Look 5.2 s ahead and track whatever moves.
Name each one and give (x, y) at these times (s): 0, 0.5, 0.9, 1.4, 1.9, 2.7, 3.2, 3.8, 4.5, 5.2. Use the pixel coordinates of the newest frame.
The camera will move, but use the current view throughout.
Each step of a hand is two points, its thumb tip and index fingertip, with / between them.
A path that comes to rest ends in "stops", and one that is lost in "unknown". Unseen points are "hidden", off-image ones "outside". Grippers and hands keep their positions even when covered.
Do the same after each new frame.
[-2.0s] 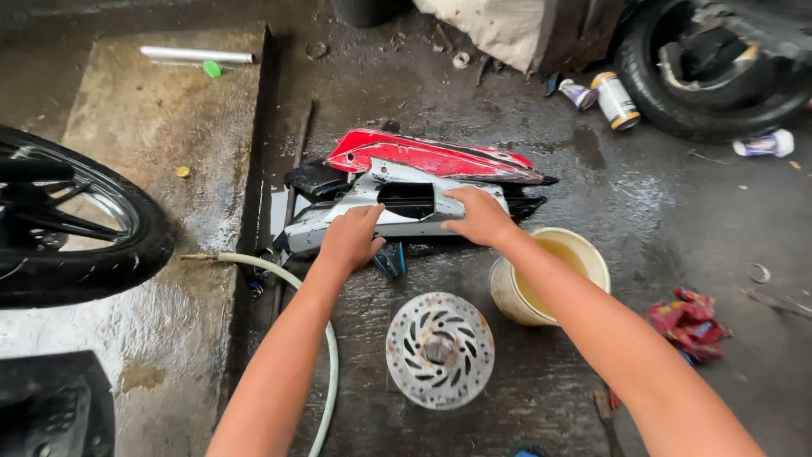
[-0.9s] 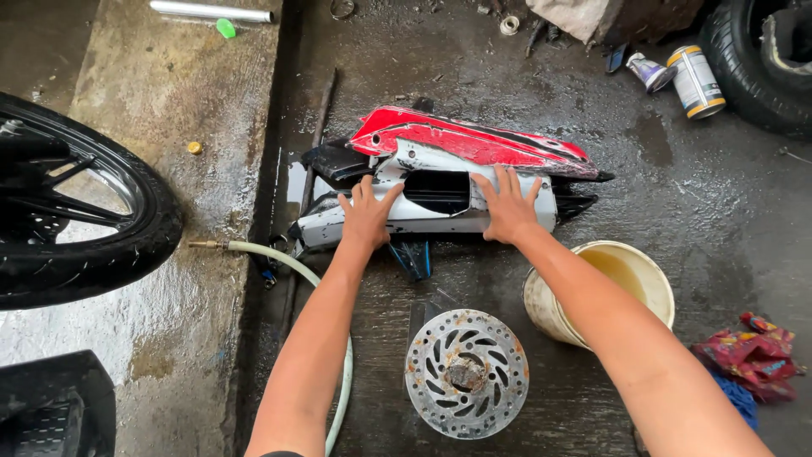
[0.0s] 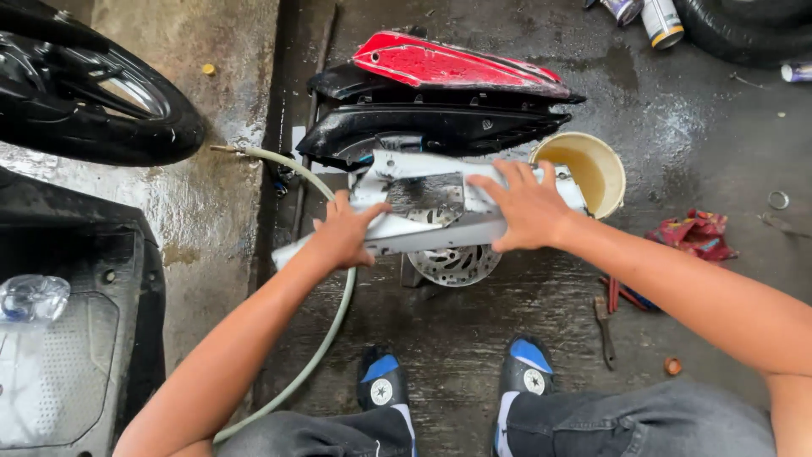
white motorcycle fairing panel: (429, 213) (428, 235) (428, 231) (442, 228) (459, 236) stops
cream plastic bucket: (577, 178) (577, 178) (577, 178) (577, 178) (561, 175) (631, 219) (637, 188) stops
pale green hose with brass nozzle: (348, 282) (348, 282) (348, 282) (348, 282) (348, 282) (348, 282) (348, 282) (348, 282) (348, 282) (360, 221)
small dark scrub brush: (604, 330) (604, 330) (604, 330) (604, 330) (604, 330) (604, 330) (611, 324) (619, 318) (626, 296) (626, 296)
left hand: (375, 262)/(389, 205) (379, 278)/(390, 217) (383, 277)/(392, 215) (432, 196)/(427, 158) (516, 173)/(502, 169) (606, 204)/(581, 197) (699, 272)/(701, 266) (604, 339)/(594, 326) (571, 180)/(579, 182) (322, 182)/(310, 193)
right hand: (497, 246)/(474, 179) (492, 266)/(472, 200) (485, 270)/(470, 199) (536, 164)/(536, 138) (603, 190)/(618, 185) (687, 230)/(691, 229) (634, 327)/(641, 332) (609, 331)/(622, 327) (593, 181)/(586, 166) (424, 185)/(410, 154)

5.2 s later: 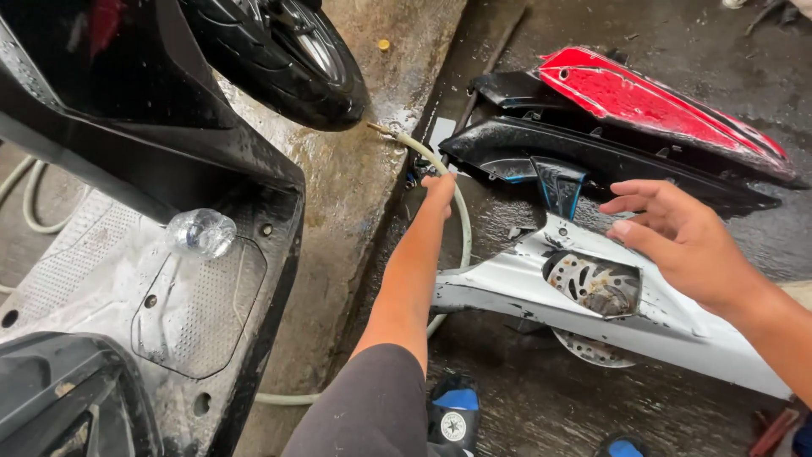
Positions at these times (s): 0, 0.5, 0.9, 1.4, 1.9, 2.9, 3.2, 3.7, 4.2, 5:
pale green hose with brass nozzle: (463, 222) (408, 246) (379, 258) (374, 274) (514, 299) (552, 332) (550, 329) (558, 325) (546, 289) (588, 309)
left hand: (450, 175)/(431, 180) (408, 158)/(402, 148) (385, 181)/(380, 168) (420, 169)/(430, 172) (590, 264)/(595, 276) (663, 255)/(637, 278) (670, 245)/(645, 272) (658, 242)/(641, 274) (591, 162)/(584, 170) (573, 149)/(567, 148)
right hand: (625, 233)/(616, 193) (645, 253)/(631, 215) (593, 293)/(583, 262) (656, 249)/(641, 214) (726, 170)/(697, 160) (673, 216)/(647, 191) (684, 170)/(674, 171) (660, 177)/(650, 171) (605, 234)/(635, 196) (702, 153)/(708, 119)

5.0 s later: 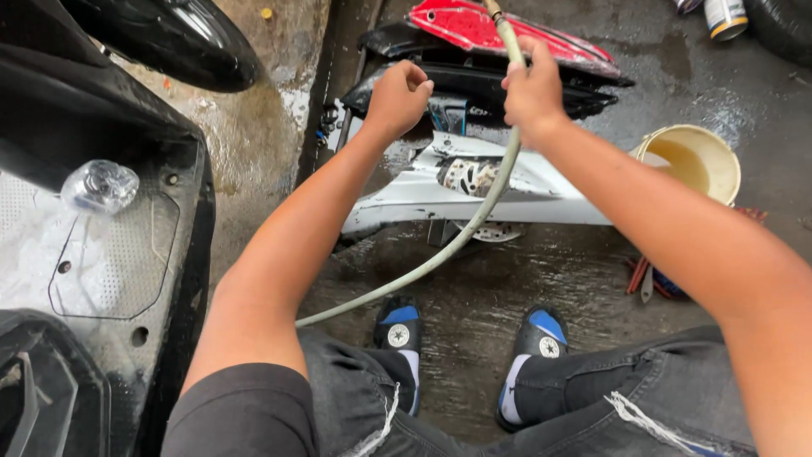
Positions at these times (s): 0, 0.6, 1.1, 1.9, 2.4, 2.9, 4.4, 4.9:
pale green hose with brass nozzle: (476, 222) (628, 267) (616, 276) (545, 272) (559, 280) (657, 319) (749, 361) (698, 349)
left hand: (426, 87)/(422, 88) (399, 206)/(397, 165) (352, 190)/(375, 186) (327, 221)/(335, 217) (345, 189)/(351, 175) (447, 201)/(456, 179) (466, 226)/(484, 194) (463, 227)/(483, 193)
right hand: (517, 68)/(514, 40) (569, 119)/(542, 119) (519, 144)/(493, 152) (399, 186)/(401, 185) (417, 182)/(422, 181) (551, 172)/(547, 171) (705, 201)/(672, 193) (608, 195)/(593, 191)

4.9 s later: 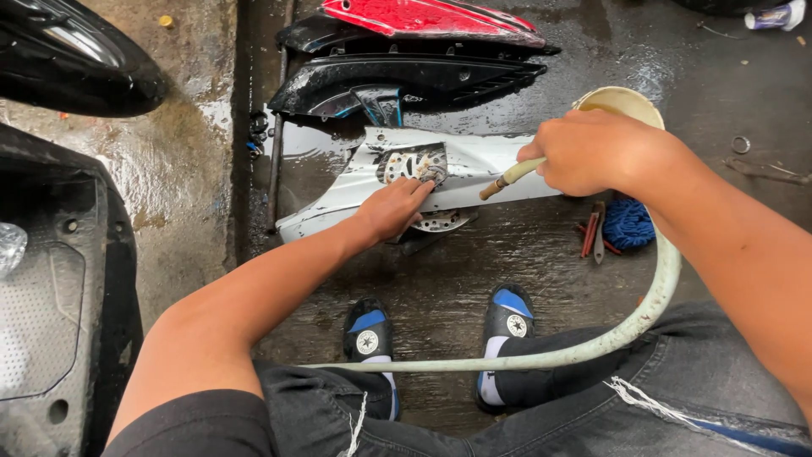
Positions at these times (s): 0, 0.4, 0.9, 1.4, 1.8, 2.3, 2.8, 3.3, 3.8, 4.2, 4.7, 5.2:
white motorcycle fairing panel: (416, 180) (416, 180) (416, 164) (391, 95) (377, 71) (401, 92) (400, 53) (392, 56) (386, 58) (382, 81) (378, 96) (400, 88)
pale green hose with brass nozzle: (650, 310) (668, 301) (685, 312) (651, 288) (651, 269) (647, 264) (641, 293) (625, 299) (620, 311) (622, 281) (628, 281) (623, 258)
left hand: (416, 218)/(430, 181) (417, 220)/(430, 177) (409, 178)/(427, 147) (373, 91)/(381, 82) (323, 63)/(334, 43) (357, 83)/(374, 73) (362, 54)/(375, 29) (323, 15)/outside (315, 8)/outside (327, 31)/outside (331, 46)/(344, 18) (352, 72)/(365, 48)
right hand: (546, 169)/(532, 166) (664, 128)/(614, 125) (612, 145)/(570, 138) (587, 108)/(556, 90) (635, 67)/(610, 31) (629, 58)/(602, 22) (564, 108)/(534, 89) (526, 138)/(497, 128) (502, 174)/(475, 167) (556, 102)/(538, 84) (577, 96)/(553, 77) (606, 54)/(587, 26)

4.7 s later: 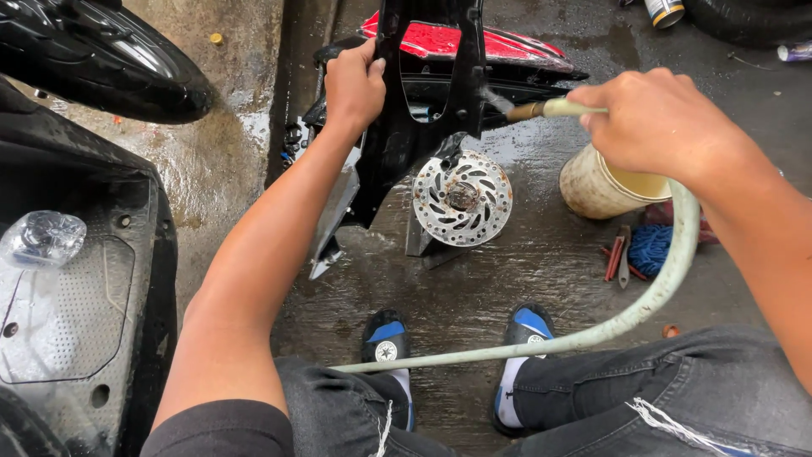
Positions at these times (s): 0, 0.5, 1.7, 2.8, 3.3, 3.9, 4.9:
white motorcycle fairing panel: (412, 114) (432, 108) (461, 107) (438, 103) (438, 72) (418, 96) (450, 87)
pale green hose with brass nozzle: (650, 302) (644, 280) (634, 313) (664, 284) (697, 303) (683, 292) (590, 302)
left hand: (373, 67)/(387, 43) (390, 91)/(403, 70) (411, 98)/(422, 83) (404, 89)/(411, 80) (431, 109)/(442, 83) (431, 133)/(455, 125) (474, 157)/(488, 146)
right hand: (604, 122)/(581, 104) (633, 85)/(616, 59) (535, 160)/(511, 159) (671, 76)/(657, 54) (645, 105)/(627, 81) (638, 113)/(617, 96) (482, 144)/(446, 120)

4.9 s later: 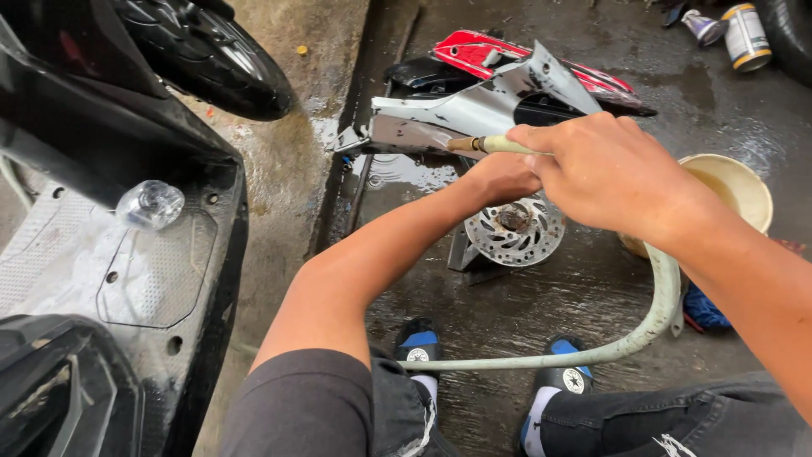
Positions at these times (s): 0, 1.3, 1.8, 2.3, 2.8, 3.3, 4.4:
white motorcycle fairing panel: (514, 108) (490, 204) (497, 206) stops
pale green hose with brass nozzle: (650, 330) (713, 396) (713, 396) (699, 385) (685, 377) (606, 293) (327, 205)
left hand: (528, 177)/(544, 168) (477, 214)/(514, 216) (532, 215)/(551, 183) (552, 213)/(573, 208) (555, 208)/(560, 200) (469, 227)/(478, 203) (289, 294)/(292, 281)
right hand: (554, 164)/(519, 138) (663, 223)/(635, 216) (651, 221)/(620, 213) (639, 207)/(601, 201) (623, 197)/(596, 190) (561, 88)/(551, 61) (341, 113)/(335, 98)

